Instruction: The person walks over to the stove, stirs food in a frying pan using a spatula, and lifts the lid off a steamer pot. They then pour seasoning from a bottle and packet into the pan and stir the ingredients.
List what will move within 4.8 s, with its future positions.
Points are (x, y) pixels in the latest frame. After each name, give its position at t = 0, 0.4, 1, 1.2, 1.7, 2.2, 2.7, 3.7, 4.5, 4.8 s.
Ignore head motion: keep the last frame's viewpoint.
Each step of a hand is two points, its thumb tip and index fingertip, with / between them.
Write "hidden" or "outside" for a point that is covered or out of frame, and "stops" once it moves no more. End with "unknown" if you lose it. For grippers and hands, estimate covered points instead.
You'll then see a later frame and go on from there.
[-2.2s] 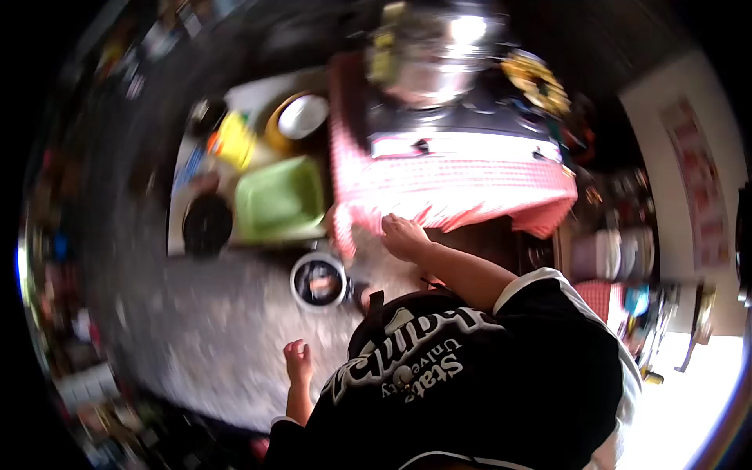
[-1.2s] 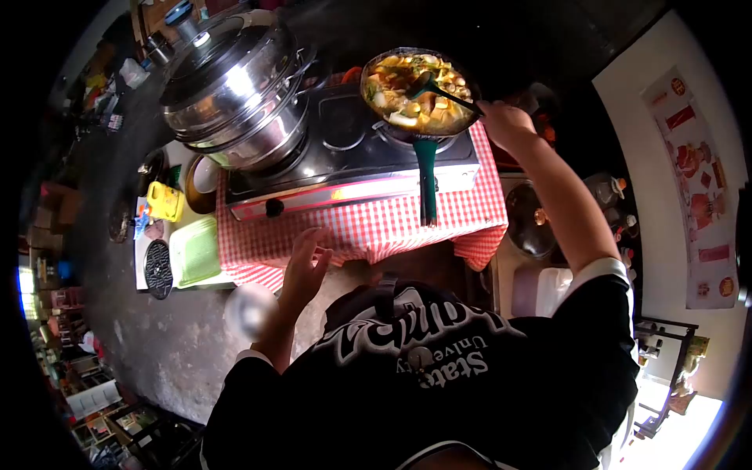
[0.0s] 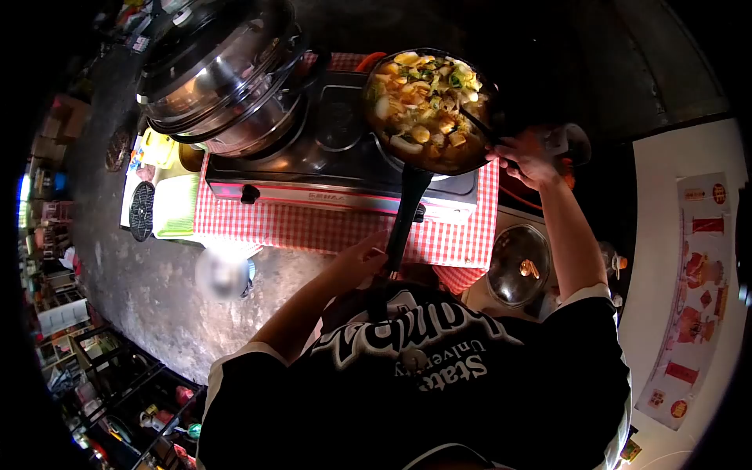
green spatula: (471, 120) (461, 124) (467, 148) (483, 154) (446, 162) (454, 138) (470, 78) (501, 89) (460, 137) (476, 155)
left hand: (386, 259)/(384, 231) (362, 258)/(365, 237) (381, 256)/(390, 242) (385, 257)/(392, 239) (385, 258)/(391, 238) (384, 262)/(390, 238) (357, 262)/(361, 245) (349, 257)/(355, 241) stops
right hand: (496, 148)/(489, 147) (489, 161)/(488, 147) (518, 201)/(511, 181) (540, 208)/(530, 188) (479, 200)/(474, 182) (494, 177)/(488, 164) (501, 97)/(493, 91) (540, 110)/(530, 103) (507, 176)/(499, 160) (529, 195)/(520, 175)

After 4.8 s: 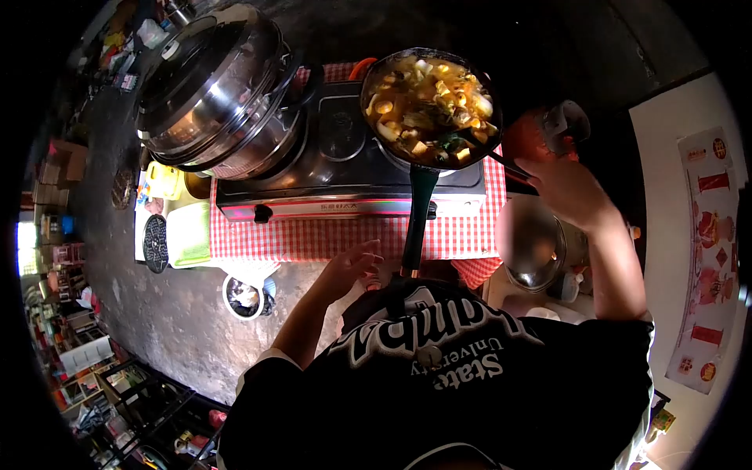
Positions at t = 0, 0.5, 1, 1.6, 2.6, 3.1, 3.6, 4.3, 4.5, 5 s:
green spatula: (479, 146) (501, 151) (476, 160) (493, 144) (482, 150) (469, 146) stops
large yellow-capped sauce bottle, partly empty: hidden hidden hidden hidden hidden outside outside outside outside (599, 410)
left hand: (372, 256)/(377, 242) (370, 258)/(374, 246) (365, 262)/(369, 249) (365, 260)/(369, 248) (367, 260)/(379, 244) (438, 268)/(451, 256) (532, 362)/(544, 349) (559, 429)/(572, 412) (552, 421)/(565, 403) (495, 374)/(515, 356)
right hand: (536, 177)/(524, 159) (568, 186)/(555, 169) (529, 181)/(515, 167) (517, 184)/(514, 167) (511, 205)/(507, 183) (521, 316)/(524, 313) (528, 423)/(528, 419) outside outside (616, 426)/(627, 418)

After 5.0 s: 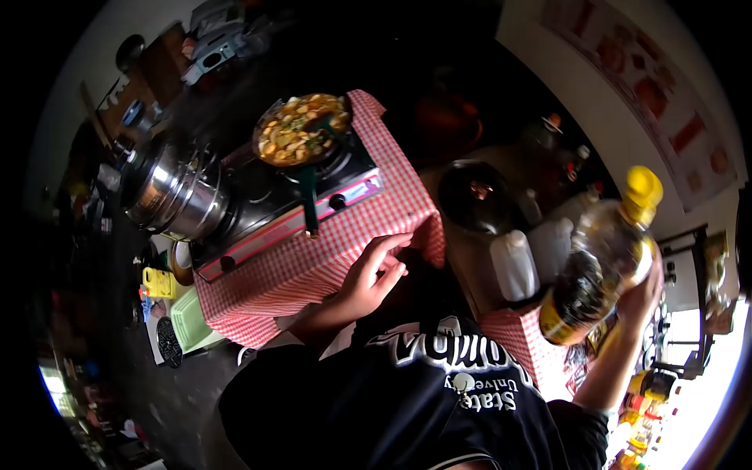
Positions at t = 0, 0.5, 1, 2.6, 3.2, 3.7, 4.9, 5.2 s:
large yellow-capped sauce bottle, partly empty: (600, 263) (356, 150) (381, 161) (481, 87) (643, 399) (635, 402) stops
red seasoning packet: (585, 375) (585, 375) (585, 375) (585, 375) (585, 375) (585, 375) (598, 346) (598, 312)
left hand: (401, 269)/(404, 238) (255, 234)/(252, 212) (237, 233)/(235, 214) (281, 218)/(289, 190) (506, 308)/(521, 275) (566, 343)/(577, 308) (594, 331)/(585, 330) (605, 300)/(585, 305)
right hand: (636, 261)/(644, 244) (324, 91)/(334, 106) (341, 122)/(342, 120) (511, 76)/(518, 81) (661, 402)/(660, 400) (642, 412)/(641, 411) (611, 350)/(605, 337) (604, 331)/(597, 330)

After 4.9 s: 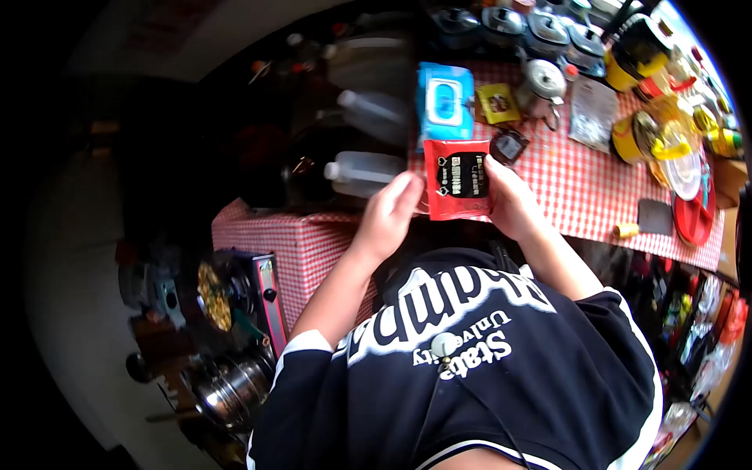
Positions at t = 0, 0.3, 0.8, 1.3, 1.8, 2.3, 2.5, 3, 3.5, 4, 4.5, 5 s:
green spatula: (216, 296) (216, 296) (216, 296) (216, 296) (216, 296) (216, 296) (212, 288) (201, 307) (196, 313) (203, 309) (183, 292) (194, 276)
red seasoning packet: (458, 180) (370, 183) (291, 250) (283, 326) hidden hidden hidden hidden hidden hidden hidden hidden
left hand: (417, 185)/(422, 184) (336, 182)/(340, 205) (292, 264)/(290, 282) (271, 338)/(271, 341) (262, 351)/(260, 347) (271, 376)/(261, 370) (271, 387)/(263, 382) (253, 377)/(246, 373) (248, 369)/(241, 366) stops
right hand: (486, 160)/(459, 158) (404, 186)/(401, 191) (308, 242)/(300, 213) (285, 321)/(280, 311) (502, 165)/(511, 155) (230, 302)/(211, 297) (228, 277)/(216, 277) (201, 296)/(201, 295) (191, 297)/(192, 299) (198, 297)/(201, 297) (178, 280)/(180, 278) (188, 265)/(195, 265)

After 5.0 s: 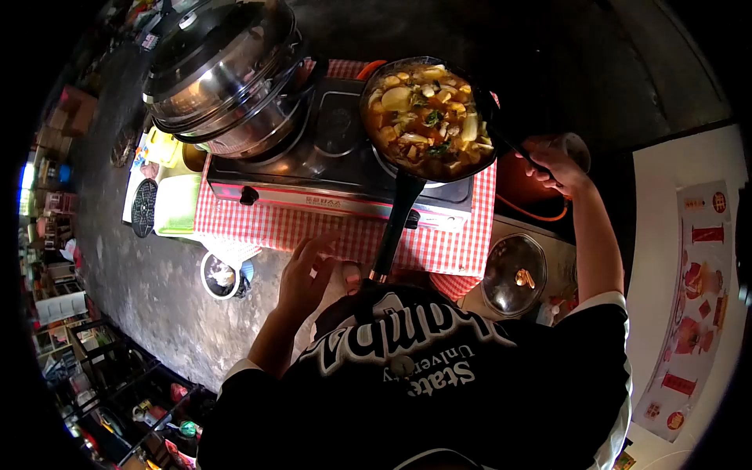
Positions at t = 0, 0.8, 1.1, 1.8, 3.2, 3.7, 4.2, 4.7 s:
green spatula: (505, 136) (462, 131) (451, 137) (458, 164) (508, 130) (489, 146) (457, 141) (464, 138)
left hand: (330, 260)/(332, 237) (316, 271)/(317, 249) (320, 268)/(322, 245) (322, 254)/(328, 233) (321, 257)/(325, 236) (311, 261)/(313, 240) (305, 267)/(305, 244) (310, 264)/(311, 242)
right hand: (534, 153)/(522, 156) (490, 145)/(478, 149) (488, 169)/(482, 170) (510, 212)/(505, 191) (531, 159)/(532, 153) (504, 153)/(490, 163) (487, 161)/(472, 165) (488, 163)/(482, 164)

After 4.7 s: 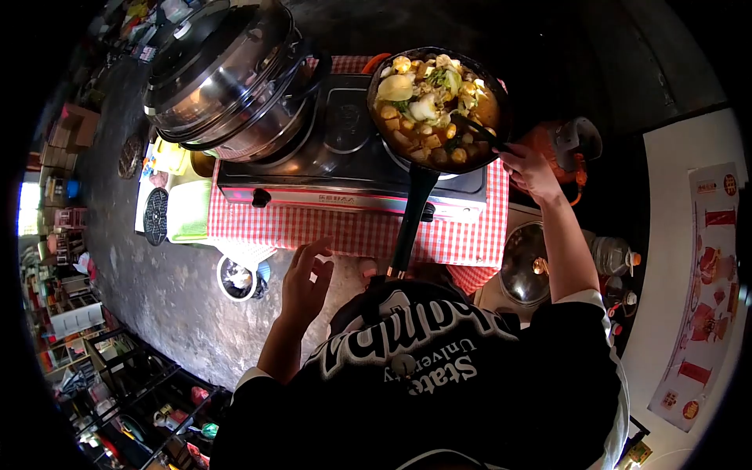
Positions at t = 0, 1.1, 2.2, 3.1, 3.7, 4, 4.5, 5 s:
green spatula: (476, 128) (481, 143) (448, 95) (497, 105) (480, 140) (487, 140) (465, 135) (464, 150)
left hand: (327, 265)/(327, 242) (335, 264)/(335, 242) (322, 268)/(322, 245) (322, 269)/(322, 247) (332, 263)/(335, 240) (329, 266)/(332, 243) (332, 265)/(333, 243) (433, 205)/(438, 187)
right hand: (502, 153)/(496, 154) (544, 185)/(526, 168) (511, 115)/(489, 101) (546, 152)/(540, 132) (505, 167)/(491, 170) (523, 173)/(505, 173) (505, 186)/(504, 178) (477, 214)/(485, 183)

